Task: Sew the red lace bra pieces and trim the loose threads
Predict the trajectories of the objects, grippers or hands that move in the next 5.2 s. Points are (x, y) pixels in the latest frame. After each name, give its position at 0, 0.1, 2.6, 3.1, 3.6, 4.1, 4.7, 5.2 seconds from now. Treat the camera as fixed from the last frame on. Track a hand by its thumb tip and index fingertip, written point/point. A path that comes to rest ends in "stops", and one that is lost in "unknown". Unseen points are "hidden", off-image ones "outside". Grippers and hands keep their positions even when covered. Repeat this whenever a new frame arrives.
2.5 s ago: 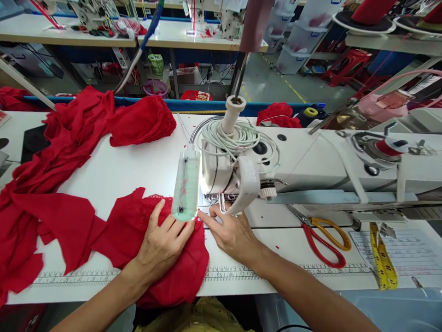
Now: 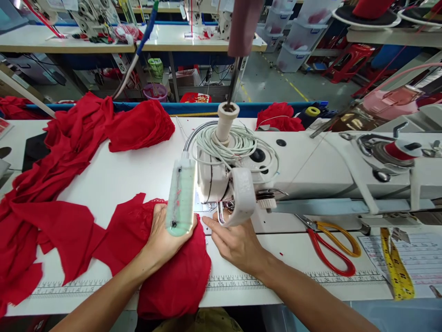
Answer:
red lace bra: (162, 253) (162, 252) hidden (162, 241) (162, 242) (162, 241) (159, 235) (161, 231)
right hand: (215, 226)/(202, 217) (212, 228)/(200, 220) (222, 215)/(223, 218) (236, 209)/(226, 203) (233, 210)/(227, 211) (227, 209)/(225, 217) (221, 214)/(221, 221) (218, 212)/(222, 218)

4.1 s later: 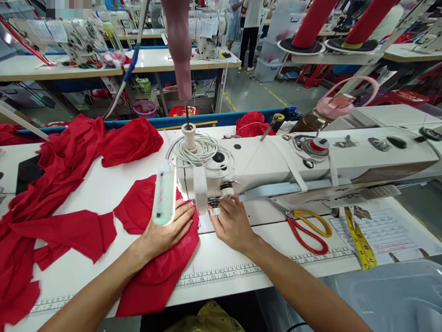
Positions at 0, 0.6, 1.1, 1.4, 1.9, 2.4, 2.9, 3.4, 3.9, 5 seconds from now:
red lace bra: (156, 243) (153, 237) (155, 233) (153, 235) (153, 234) (152, 232) (151, 232) (149, 231) (147, 229) (162, 244)
left hand: (188, 218)/(196, 210) (181, 222)/(192, 221) (185, 218)/(193, 215) (190, 216)/(195, 216) (193, 238)/(195, 218) (188, 233)/(193, 215) (190, 230)/(195, 212) (185, 226)/(193, 214) (186, 222)/(190, 208) (166, 247)/(172, 236)
right hand: (214, 208)/(213, 215) (208, 214)/(210, 220) (206, 212)/(210, 217) (202, 214)/(201, 218) (206, 223)/(205, 228) (207, 223)/(205, 227) (208, 220)/(205, 224) (207, 219)/(198, 213) (211, 214)/(210, 222) unknown

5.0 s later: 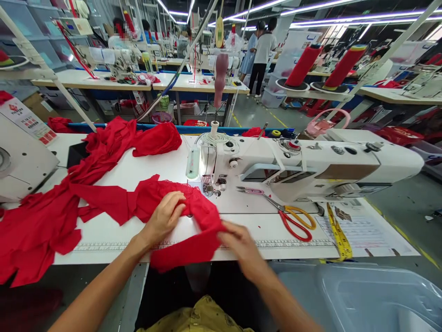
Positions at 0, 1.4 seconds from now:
red lace bra: (181, 207) (199, 215)
left hand: (185, 208)/(188, 204) (196, 226)/(205, 214)

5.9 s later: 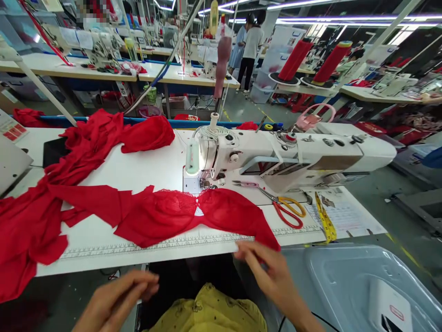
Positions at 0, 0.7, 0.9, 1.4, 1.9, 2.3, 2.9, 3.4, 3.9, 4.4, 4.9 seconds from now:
left hand: (149, 268)/(160, 259) (196, 219)/(196, 194) (198, 220)/(198, 195) (199, 224)/(196, 193) (198, 224)/(195, 193) (198, 224)/(196, 193) (198, 219)/(196, 194) (191, 213)/(200, 207) (187, 213)/(200, 206) (193, 209)/(201, 201) (197, 210)/(201, 201)
right hand: (240, 249)/(231, 247) (246, 192)/(237, 182) (213, 207)/(202, 204) (207, 222)/(203, 195) (207, 223)/(204, 195) unknown

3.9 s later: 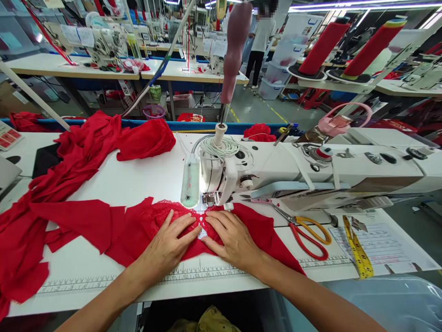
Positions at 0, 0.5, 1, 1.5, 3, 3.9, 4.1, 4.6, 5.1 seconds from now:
left hand: (185, 237)/(202, 229) (193, 234)/(203, 222) (197, 237)/(203, 224) (208, 250)/(212, 233) (194, 233)/(196, 227) (194, 233)/(202, 225) (194, 234)/(201, 224) (193, 234)/(201, 220) (195, 237)/(195, 215)
right hand: (204, 235)/(203, 220) (205, 235)/(203, 219) (212, 226)/(206, 218) (207, 214)/(208, 217) (203, 236)/(204, 219) (206, 239)/(207, 213) stops

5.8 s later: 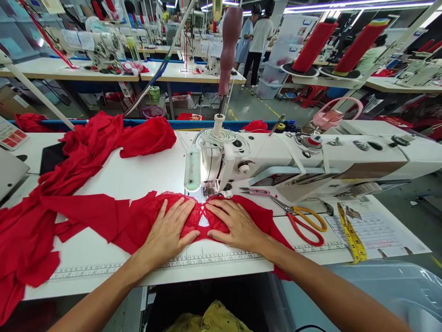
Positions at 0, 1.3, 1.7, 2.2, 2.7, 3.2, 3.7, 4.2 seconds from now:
pink and silver thread snips: (256, 192) (256, 192) (256, 192) (256, 192) (256, 192) (251, 189) (206, 221) (206, 219)
left hand: (197, 230)/(196, 202) (196, 231)/(195, 205) (196, 230)/(195, 204) (197, 230)/(196, 204) (195, 228)/(197, 204) (194, 237)/(200, 228) stops

